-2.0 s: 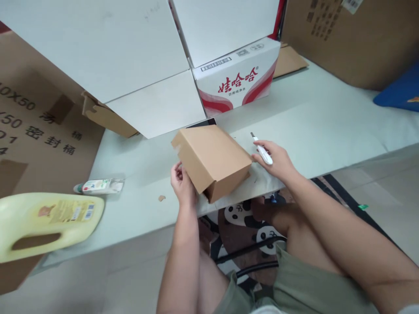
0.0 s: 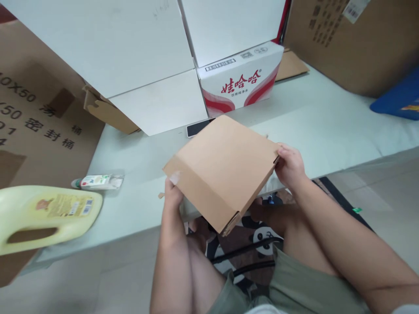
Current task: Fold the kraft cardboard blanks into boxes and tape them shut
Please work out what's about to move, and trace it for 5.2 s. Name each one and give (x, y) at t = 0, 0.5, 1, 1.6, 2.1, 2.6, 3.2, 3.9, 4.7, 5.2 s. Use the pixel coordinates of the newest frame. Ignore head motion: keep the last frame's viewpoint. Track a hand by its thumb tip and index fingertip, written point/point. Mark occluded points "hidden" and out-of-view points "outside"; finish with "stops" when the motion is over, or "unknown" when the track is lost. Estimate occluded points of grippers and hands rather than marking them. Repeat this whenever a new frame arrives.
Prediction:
kraft cardboard box: (221, 173) (228, 207) (227, 181) (221, 155) (388, 111) (290, 60) stops
kraft cardboard box: (110, 113) (110, 113) (110, 113) (110, 113) (110, 113) (110, 113) (110, 113) (104, 120) (138, 155) (200, 153)
white utility knife: hidden (266, 144) (266, 144) (266, 144) (266, 144) (266, 144) (231, 151) (80, 143) (82, 175) (203, 167)
right hand: (273, 150)/(272, 154) (257, 161)/(252, 153) (265, 142)/(255, 154) (270, 161)/(257, 167) (373, 166)/(379, 173) (304, 109)/(303, 109) (246, 154)/(247, 150) (111, 137)/(116, 138) (148, 145)/(153, 147) (236, 162)/(224, 155)

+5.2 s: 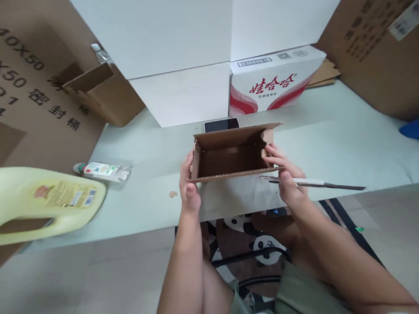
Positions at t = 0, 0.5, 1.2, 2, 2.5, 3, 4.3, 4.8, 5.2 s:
kraft cardboard box: (234, 154) (253, 153) (255, 155) (255, 156) (255, 155) (230, 150) (256, 151) (238, 166) (240, 166)
white utility knife: (311, 183) (323, 165) (321, 159) (321, 164) (320, 165) (313, 156) (323, 179) (310, 152) (294, 154)
left hand: (187, 184)/(197, 156) (219, 167)/(218, 156) (221, 165)/(223, 153) (220, 167)/(223, 154) (221, 167)/(224, 154) (194, 162)/(197, 152) (224, 167)/(214, 154) (224, 167)/(227, 152) (224, 167)/(228, 153)
right hand: (278, 170)/(262, 160) (294, 158)/(292, 145) (287, 159)/(279, 148) (291, 157)/(283, 143) (291, 157)/(283, 142) (290, 151)/(275, 144) (288, 180)/(268, 178) (291, 147)/(283, 153) (294, 152)/(289, 142)

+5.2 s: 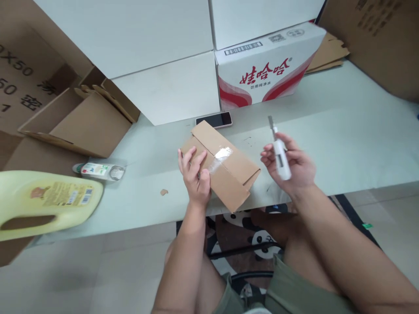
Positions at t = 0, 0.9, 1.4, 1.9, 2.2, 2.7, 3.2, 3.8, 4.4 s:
kraft cardboard box: (221, 166) (214, 164) (217, 165) (218, 165) (217, 166) (220, 166) (207, 152) (217, 148) (225, 150)
white utility knife: (280, 152) (245, 191) (250, 201) (250, 202) (251, 207) hidden (271, 160) (275, 176) (275, 176)
left hand: (203, 168)/(208, 152) (209, 167)/(210, 153) (209, 167)/(211, 153) (210, 167)/(212, 153) (209, 167)/(212, 154) (208, 167)/(209, 152) (171, 163)/(179, 151) (194, 171)/(185, 151) (191, 162)/(189, 169)
right hand: (279, 150)/(276, 139) (235, 174)/(230, 172) (239, 181)/(235, 179) (237, 182)/(231, 178) (244, 185)/(237, 183) (268, 185)/(261, 177) (269, 167)/(257, 152) (246, 166)/(244, 142) (255, 159)/(254, 157)

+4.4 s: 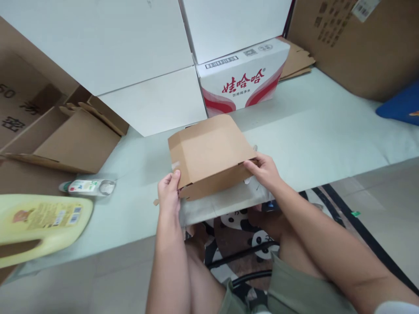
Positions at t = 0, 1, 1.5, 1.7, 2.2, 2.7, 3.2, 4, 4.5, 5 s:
kraft cardboard box: (212, 155) (214, 182) (200, 174) (204, 170) (206, 160) (250, 113) (296, 63) stops
kraft cardboard box: (65, 141) (65, 141) (65, 141) (65, 141) (65, 141) (65, 141) (65, 141) (65, 141) (70, 146) (108, 138)
white utility knife: (249, 177) (249, 177) (249, 177) (249, 177) (249, 177) (249, 177) (249, 177) (97, 182) outside (62, 163)
left hand: (181, 169)/(180, 177) (182, 178)/(175, 180) unknown
right hand: (241, 161)/(240, 159) (266, 155)/(263, 160) (254, 155)/(261, 144) (253, 157)/(250, 150) (244, 170)/(245, 173) unknown

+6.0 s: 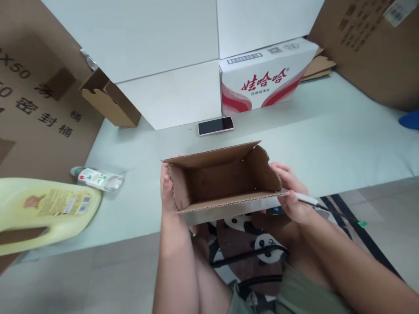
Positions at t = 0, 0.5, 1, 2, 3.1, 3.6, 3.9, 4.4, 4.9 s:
kraft cardboard box: (223, 179) (218, 175) (226, 175) (189, 154) (233, 166) (241, 164) (243, 166) (238, 163) (237, 164)
white utility knife: (227, 169) (304, 207) (293, 185) (293, 178) (312, 189) (306, 165) (375, 180) (291, 196) (288, 196)
left hand: (164, 173)/(177, 160) (194, 170)/(179, 157) (187, 176)/(184, 176) (179, 183)/(181, 171) (254, 202)/(256, 181) (258, 199)/(259, 180) (260, 199)/(260, 179) stops

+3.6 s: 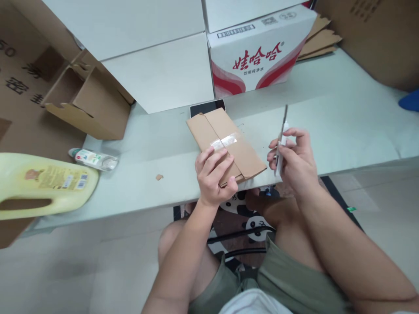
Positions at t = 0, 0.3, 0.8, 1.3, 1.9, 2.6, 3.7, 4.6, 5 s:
kraft cardboard box: (226, 147) (225, 147) (216, 145) (215, 145) (214, 143) (216, 143) (219, 141) (216, 141) (201, 132)
white utility knife: (282, 144) (332, 152) (257, 169) (254, 169) (245, 175) (246, 174) (248, 172) (298, 164) (259, 153)
left hand: (233, 175)/(235, 159) (235, 176)/(237, 158) (238, 176)/(235, 159) (236, 176)/(234, 159) (233, 175)/(231, 165) (232, 174)/(230, 167) (232, 174)/(231, 166) (225, 175)/(206, 158) (181, 158)/(165, 151)
right hand: (278, 147)/(284, 136) (310, 138)/(296, 135) (234, 159)/(233, 153) (231, 158)/(230, 154) (228, 158)/(227, 158) (231, 158)/(229, 158) (229, 155)/(230, 154) (281, 145)/(272, 140) (261, 155)/(252, 147)

